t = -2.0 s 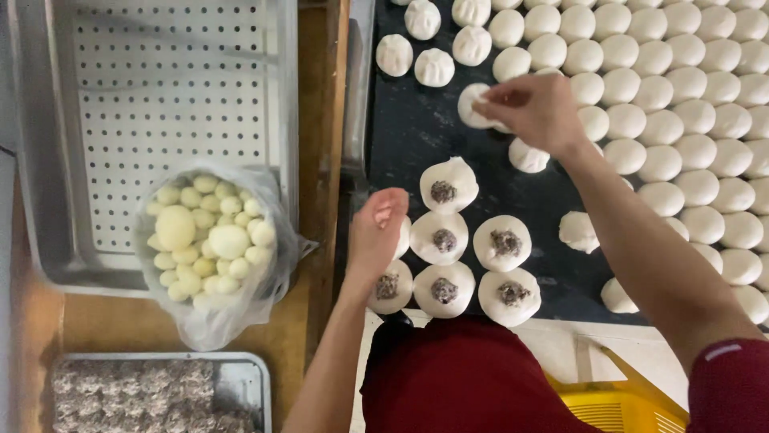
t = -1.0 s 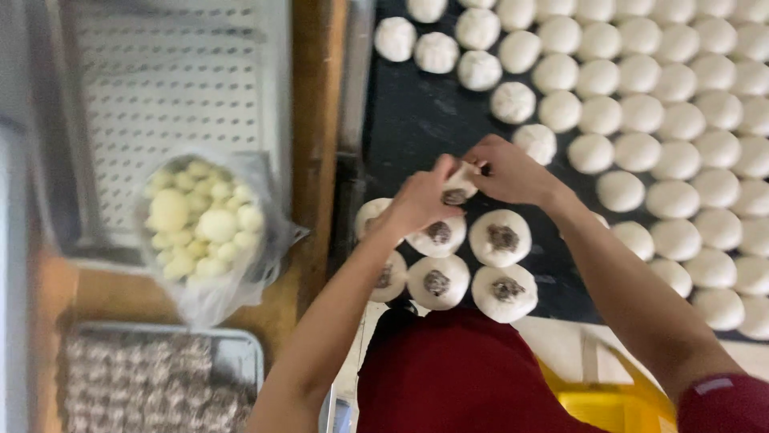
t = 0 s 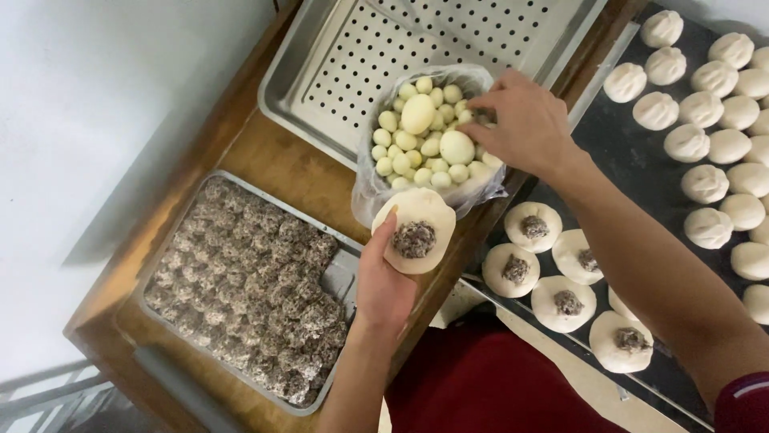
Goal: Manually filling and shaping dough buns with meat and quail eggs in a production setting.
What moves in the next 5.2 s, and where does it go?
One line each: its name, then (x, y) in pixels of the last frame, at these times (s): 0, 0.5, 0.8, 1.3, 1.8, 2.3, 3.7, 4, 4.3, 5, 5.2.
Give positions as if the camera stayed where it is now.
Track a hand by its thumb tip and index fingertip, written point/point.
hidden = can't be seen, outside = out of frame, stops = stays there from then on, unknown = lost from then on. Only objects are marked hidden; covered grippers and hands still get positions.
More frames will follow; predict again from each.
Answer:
meat-filled dough bun: (413, 231) (417, 223) (431, 209) (431, 207) (430, 209) (421, 219) (568, 264) (555, 238) (561, 241) (572, 254) (573, 267)
peeled quail egg: hidden (463, 113) (434, 194) (444, 201) (446, 206) (429, 211) (573, 262) (549, 230) (561, 227) (570, 243) (573, 255)
left hand: (390, 217)/(413, 198) (392, 208)/(414, 193) (412, 192)/(431, 176) (422, 198)/(434, 182) (426, 198)/(438, 185) (431, 209)/(426, 194) (576, 266)/(579, 251) (556, 232)/(560, 220) (558, 218)/(581, 215) (585, 249)/(578, 219) (588, 260)/(591, 235)
right hand: (462, 131)/(471, 108) (463, 130)/(460, 109) (441, 210)/(439, 183) (453, 200)/(451, 189) (453, 207)/(450, 192) (583, 86)/(579, 89) (579, 284)/(619, 228) (594, 298)/(606, 268) (576, 286)/(587, 267) (616, 284)/(630, 259) (614, 290)/(626, 236)

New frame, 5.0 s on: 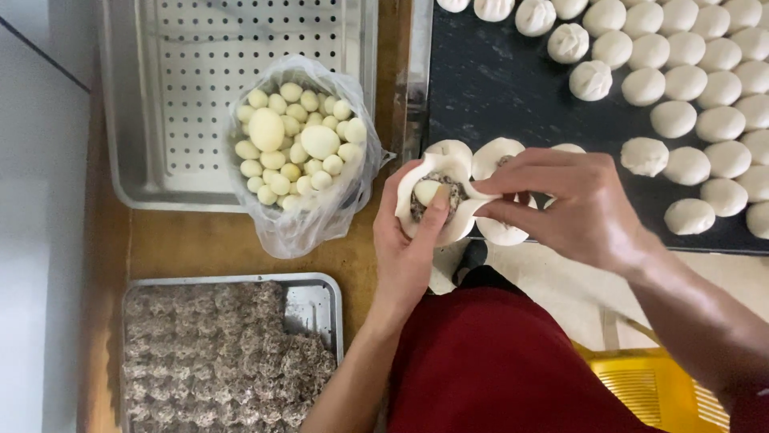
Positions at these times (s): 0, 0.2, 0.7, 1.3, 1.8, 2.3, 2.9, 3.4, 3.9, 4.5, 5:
meat-filled dough bun: (437, 198) (445, 211) (458, 226) (454, 214) (470, 213) (463, 216) (424, 209) (447, 212) (502, 105) (458, 37) (458, 37)
meat-filled dough bun: (449, 154) (449, 154) (449, 154) (449, 154) (449, 154) (449, 154) (449, 154) (449, 154) (449, 154) (449, 154) (459, 169)
left hand: (439, 192)/(425, 161) (447, 201)/(445, 168) (455, 217)/(470, 191) (455, 212)/(468, 184) (455, 205)/(476, 175) (449, 202)/(459, 172) (375, 170)/(439, 172) (454, 188)/(465, 172) (456, 175)/(459, 169) (440, 170)/(429, 174) (474, 176)/(452, 151)
right hand: (488, 203)/(486, 174) (493, 207)/(476, 150) (491, 223)/(468, 168) (488, 226)/(480, 204) (494, 209)/(477, 178) (489, 212)/(475, 191) (464, 233)/(447, 164) (476, 223)/(475, 199) (521, 89)/(526, 84) (479, 62)/(467, 61) (477, 154)/(456, 148)

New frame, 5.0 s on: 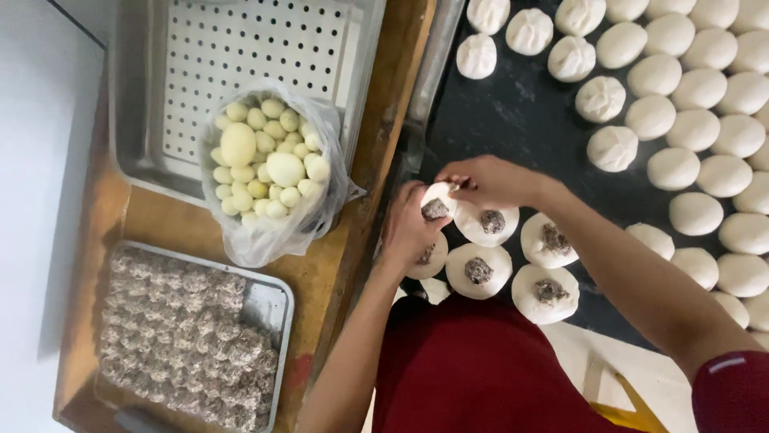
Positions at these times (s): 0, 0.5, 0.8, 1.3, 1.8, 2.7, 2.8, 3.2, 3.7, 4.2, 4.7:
meat-filled dough bun: (476, 55) (476, 55) (466, 64) (453, 61) stops
meat-filled dough bun: (437, 203) (397, 209) (381, 254) (381, 254) (343, 282) (229, 298) (238, 290) (236, 287) (251, 271) (272, 275) (297, 268)
peeled quail egg: hidden hidden hidden hidden hidden (212, 221) (211, 228) (198, 308) (229, 275) (259, 279) hidden
left hand: (447, 216)/(429, 187) (423, 220)/(400, 205) (369, 240)/(382, 226) (363, 241)/(378, 226) (289, 273)/(326, 253) (184, 323)/(203, 289) (205, 308)/(218, 280) (204, 304)/(224, 270) (213, 284)/(227, 256) (255, 285)/(253, 246) (293, 269)/(300, 244)
right hand: (452, 197)/(434, 184) (464, 98)/(460, 87) (458, 71)/(465, 61) (471, 23)/(478, 23) outside (215, 234)/(217, 214) (211, 236)/(208, 218) (220, 312)/(169, 286) (292, 285)/(256, 274) (304, 278)/(289, 254) (315, 276)/(300, 255)

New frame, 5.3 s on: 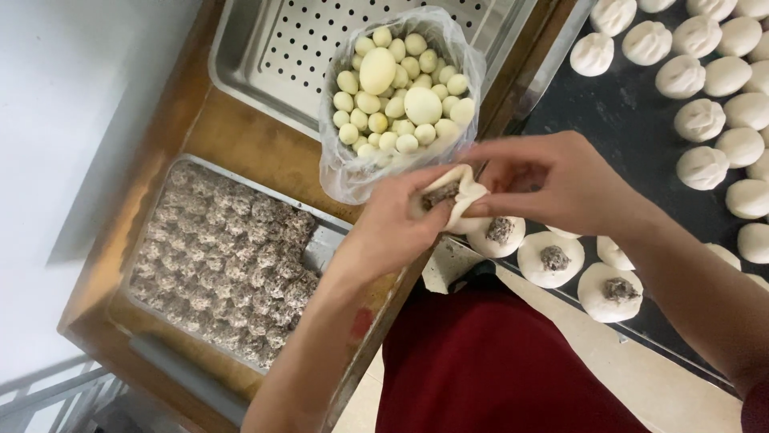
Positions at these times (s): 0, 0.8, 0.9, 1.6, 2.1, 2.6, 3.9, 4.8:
meat-filled dough bun: (452, 200) (468, 221) (465, 204) (442, 213) (433, 203) (471, 214) (662, 127) (633, 85)
meat-filled dough bun: (562, 232) (562, 232) (562, 232) (562, 232) (562, 232) (562, 232) (562, 232) (590, 226)
left hand: (450, 203)/(461, 170) (459, 212)/(483, 183) (453, 207)/(473, 165) (445, 216)/(457, 161) (376, 170)/(436, 172) (429, 150)/(501, 172) (612, 149)/(589, 151) (618, 235)/(602, 186)
right hand: (480, 211)/(464, 173) (496, 214)/(479, 188) (493, 204)/(482, 187) (465, 226)/(456, 210) (454, 250)/(440, 166) (503, 233)/(499, 211) (695, 132)/(714, 94) (644, 210)/(633, 198)

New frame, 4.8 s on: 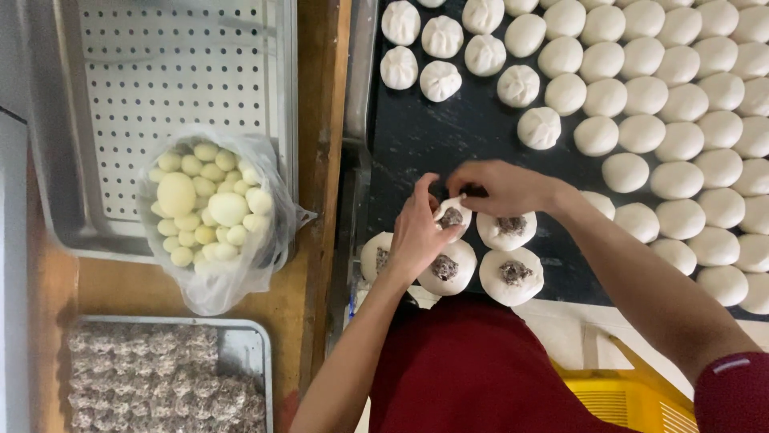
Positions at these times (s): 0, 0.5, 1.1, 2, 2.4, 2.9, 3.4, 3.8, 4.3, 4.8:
meat-filled dough bun: (452, 218) (386, 219) (265, 307) (250, 271) (264, 277) (290, 272) (291, 268) (291, 250) (304, 273) (299, 282)
peeled quail egg: hidden hidden (182, 277) (182, 312) (202, 316) hidden hidden hidden hidden hidden
left hand: (461, 227)/(432, 187) (377, 267)/(352, 232) (181, 357)/(205, 327) (166, 327)/(180, 296) (189, 323)/(191, 285) (236, 303)/(252, 272) (251, 300)/(260, 273) (227, 295)/(248, 256) (200, 317)/(250, 269) (243, 314)/(257, 256)
right hand: (461, 205)/(453, 194) (388, 212)/(357, 188) (200, 292)/(177, 276) (236, 317)/(195, 321) (240, 309)/(217, 288) (261, 308)/(245, 291) (272, 311)/(256, 300) (274, 292)/(269, 269) (277, 296)/(272, 281) (263, 320)/(257, 308)

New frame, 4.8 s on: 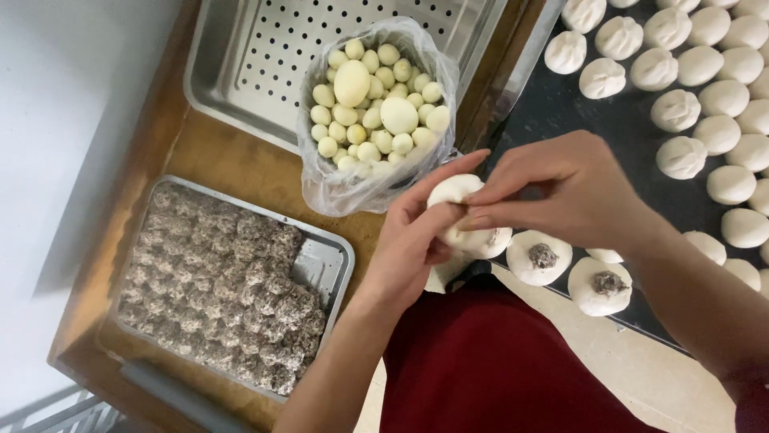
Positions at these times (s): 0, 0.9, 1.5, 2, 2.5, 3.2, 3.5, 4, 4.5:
meat-filled dough bun: (463, 212) (489, 205) (654, 137) (638, 122) (619, 113) stops
meat-filled dough bun: (494, 242) (494, 242) (494, 242) (491, 236) (489, 240) (447, 245) (370, 232) (377, 209) (382, 201)
peeled quail egg: hidden hidden hidden hidden hidden (388, 148) (383, 147) (367, 212) (368, 195)
left hand: (463, 205)/(477, 159) (481, 160)/(515, 171) (515, 225)/(498, 202) (490, 216)/(476, 218) (513, 243)/(471, 211) (457, 274)/(436, 228) (343, 232)/(360, 212) (366, 220)/(369, 195) (348, 202)/(364, 175)
right hand: (482, 218)/(480, 204) (523, 225)/(522, 205) (678, 134)/(685, 133) (667, 132)/(666, 115) (614, 162)/(606, 146) (384, 170)/(383, 138) (385, 163)/(384, 139) (382, 228)/(368, 203) (427, 225)/(405, 205)

